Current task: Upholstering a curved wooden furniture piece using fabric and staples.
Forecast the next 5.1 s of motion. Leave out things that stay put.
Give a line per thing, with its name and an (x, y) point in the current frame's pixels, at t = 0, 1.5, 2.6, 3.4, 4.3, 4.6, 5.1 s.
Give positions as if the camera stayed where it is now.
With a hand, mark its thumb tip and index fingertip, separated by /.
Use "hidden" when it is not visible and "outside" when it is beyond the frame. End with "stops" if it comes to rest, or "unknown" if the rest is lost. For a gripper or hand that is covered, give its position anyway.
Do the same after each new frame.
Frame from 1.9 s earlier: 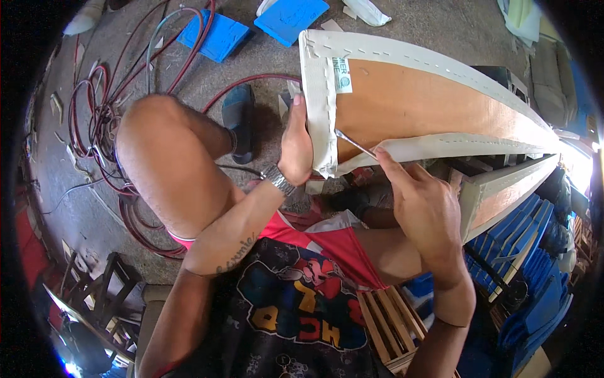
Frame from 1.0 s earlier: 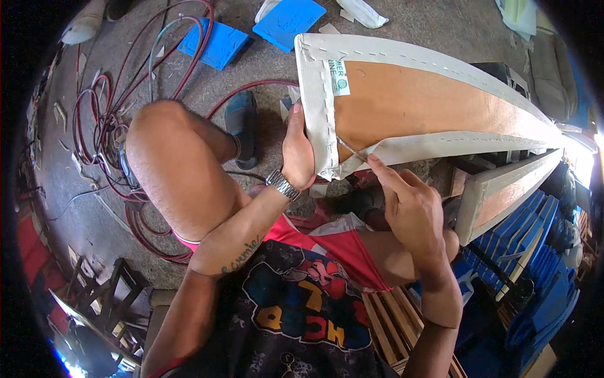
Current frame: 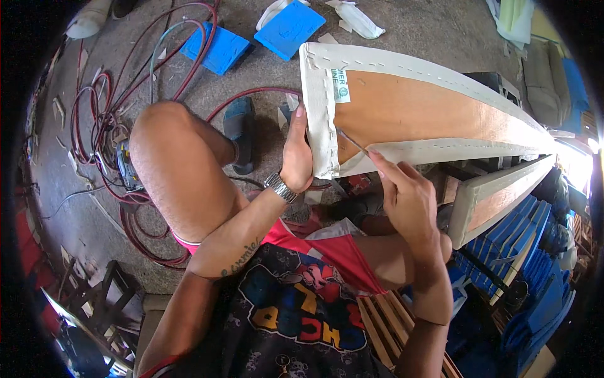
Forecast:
metal staple remover with yellow and black handle: (357, 145) (350, 155) (379, 174) (379, 189) (369, 185) stops
long wooden panel with white upholstery and green label: (425, 112) (425, 116) (443, 108) stops
left hand: (296, 110)/(320, 106) (298, 113)/(318, 105) (317, 114)/(311, 106) (314, 112)/(312, 103) (320, 110)/(320, 99) (312, 105)/(306, 95) (311, 126)/(315, 111)
right hand: (387, 176)/(374, 153) (368, 180)/(361, 160) (377, 195)/(378, 182) (378, 210)/(380, 197) (370, 205)/(372, 194) stops

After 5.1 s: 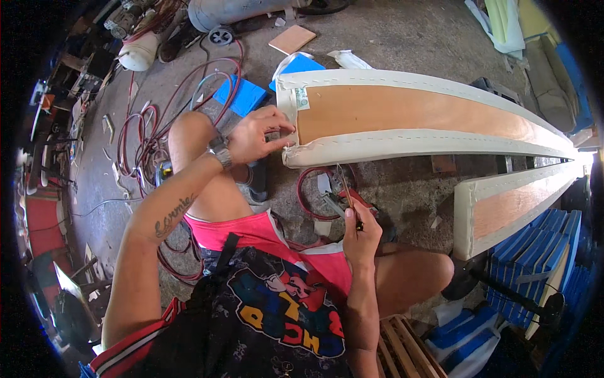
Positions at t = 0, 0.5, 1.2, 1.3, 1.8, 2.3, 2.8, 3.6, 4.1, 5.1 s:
metal staple remover with yellow and black handle: (346, 189) (350, 191) (356, 185) (327, 159) (336, 167) (330, 160) (327, 147) (307, 156) (337, 169) (331, 171)
long wooden panel with white upholstery and green label: (413, 110) (415, 110) (415, 110) (413, 111) (416, 114) (408, 114) (403, 113) (458, 120) (426, 116) (420, 112)
left hand: (289, 135)/(291, 123) (272, 136)/(273, 129) (294, 148)/(290, 143) (288, 148)/(285, 143) (286, 160)/(309, 153) (290, 153)/(291, 142) (291, 163)/(297, 157) (279, 152)/(283, 153) (275, 144)/(279, 133) (295, 161)/(300, 157)
right hand: (350, 210)/(352, 199) (351, 210)/(354, 200) (346, 198)/(351, 182) (325, 176)/(336, 156) (318, 181)/(322, 182) (331, 184)/(334, 175) (312, 171)/(317, 167) (302, 171)/(309, 169) (324, 176)/(325, 167) (314, 177)/(319, 177)

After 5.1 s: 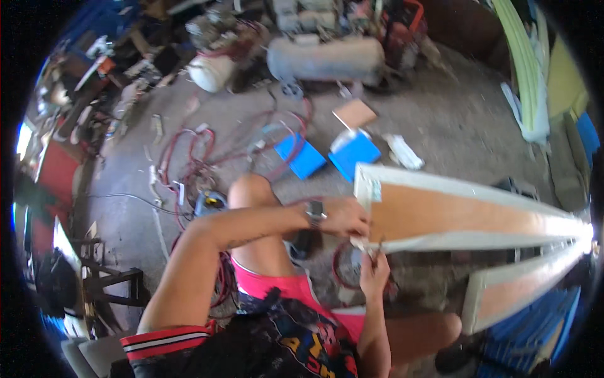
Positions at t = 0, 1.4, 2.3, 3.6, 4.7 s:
metal staple remover with yellow and black handle: (378, 249) (388, 244) (442, 251) (437, 207) (460, 250)
long wooden panel with white upholstery and green label: (458, 213) (464, 216) (451, 223) (441, 227) (449, 231)
left hand: (353, 236)/(358, 234) (362, 182)/(356, 172) (374, 179)/(368, 175) (407, 203)/(397, 193) (423, 204)/(426, 183)
right hand: (364, 252)/(367, 252) (379, 257)/(378, 249) (433, 278)/(440, 265) (449, 234)/(446, 222) (454, 266)/(458, 257)

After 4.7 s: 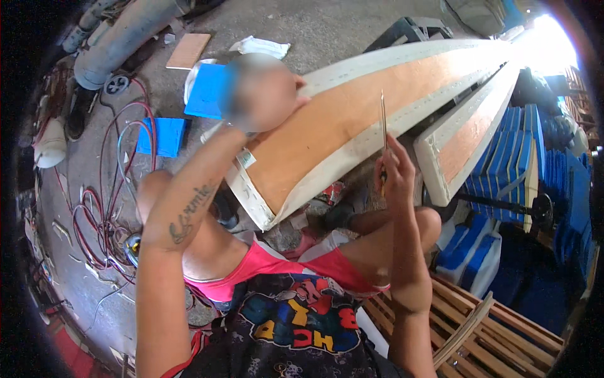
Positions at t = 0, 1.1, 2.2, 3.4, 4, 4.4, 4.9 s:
metal staple remover with yellow and black handle: (384, 128) (310, 105) (315, 118) (302, 110) (307, 119) (324, 117) (336, 110)
long wooden panel with white upholstery and green label: (357, 112) (335, 110) (343, 108) (334, 108) (337, 109) (341, 106) (354, 103)
left hand: (304, 103)/(294, 76) (290, 113)/(273, 106) (286, 111)/(271, 92) (285, 118)/(269, 101) (286, 118)/(268, 98) (285, 102)/(278, 92) (299, 94)/(294, 89)
right hand: (387, 151)/(386, 136) (335, 130)/(325, 121) (333, 143)/(327, 124) (336, 136)/(324, 125) (325, 148)/(321, 132) (337, 148)/(334, 133) (344, 139)/(345, 128)

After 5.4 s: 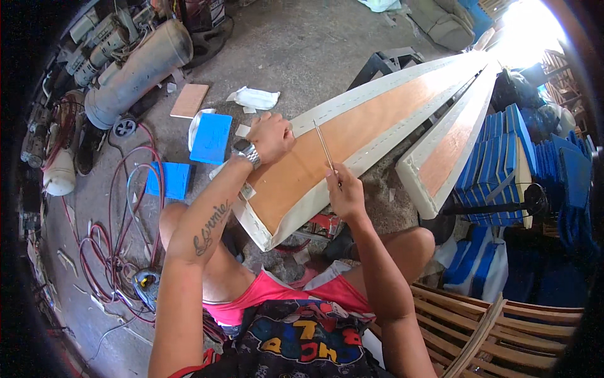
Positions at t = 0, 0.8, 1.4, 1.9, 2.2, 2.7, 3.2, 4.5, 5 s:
metal staple remover with yellow and black handle: (325, 147) (292, 162) (279, 160) (284, 167) (285, 160) (279, 160) (277, 168) (296, 167) (328, 167)
long wooden panel with white upholstery and green label: (340, 140) (327, 147) (320, 148) (322, 150) (322, 148) (323, 146) (324, 147) (333, 139) (340, 143)
left hand: (289, 135)/(283, 134) (253, 145)/(243, 134) (263, 168)/(253, 165) (264, 168)/(255, 165) (261, 166)/(249, 160) (262, 167)/(251, 159) (263, 168)/(252, 158) (254, 158)/(252, 152) (261, 149)/(259, 148)
right hand: (328, 173)/(329, 165) (319, 189)/(311, 167) (316, 185)/(298, 166) (308, 199)/(297, 179) (307, 192)/(299, 168) (306, 194)/(295, 171) (308, 199)/(294, 177) (313, 202)/(312, 185) (325, 201)/(327, 182)

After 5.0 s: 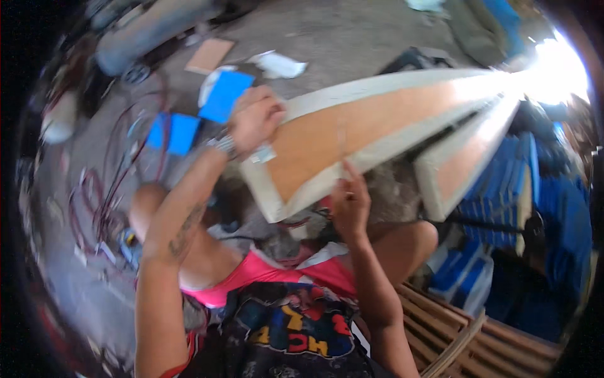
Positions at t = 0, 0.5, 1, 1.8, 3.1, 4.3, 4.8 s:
metal staple remover with yellow and black handle: (342, 146) (340, 151) (342, 151) (274, 140) (275, 139) (312, 131) (267, 144)
long wooden panel with white upholstery and green label: (359, 125) (343, 127) (343, 127) (340, 126) (339, 124) (335, 124) (331, 126)
left hand: (274, 117)/(272, 115) (247, 84)/(231, 67) (274, 119)/(271, 115) (251, 134)/(241, 123) (251, 129)/(240, 119) (210, 87)/(198, 85) (246, 137)/(244, 130)
right hand: (333, 182)/(337, 162) (331, 180)/(331, 163) (333, 179)/(331, 164) (310, 175)/(295, 148) (300, 174)/(289, 151) (318, 163)/(318, 141) (302, 181)/(286, 152)

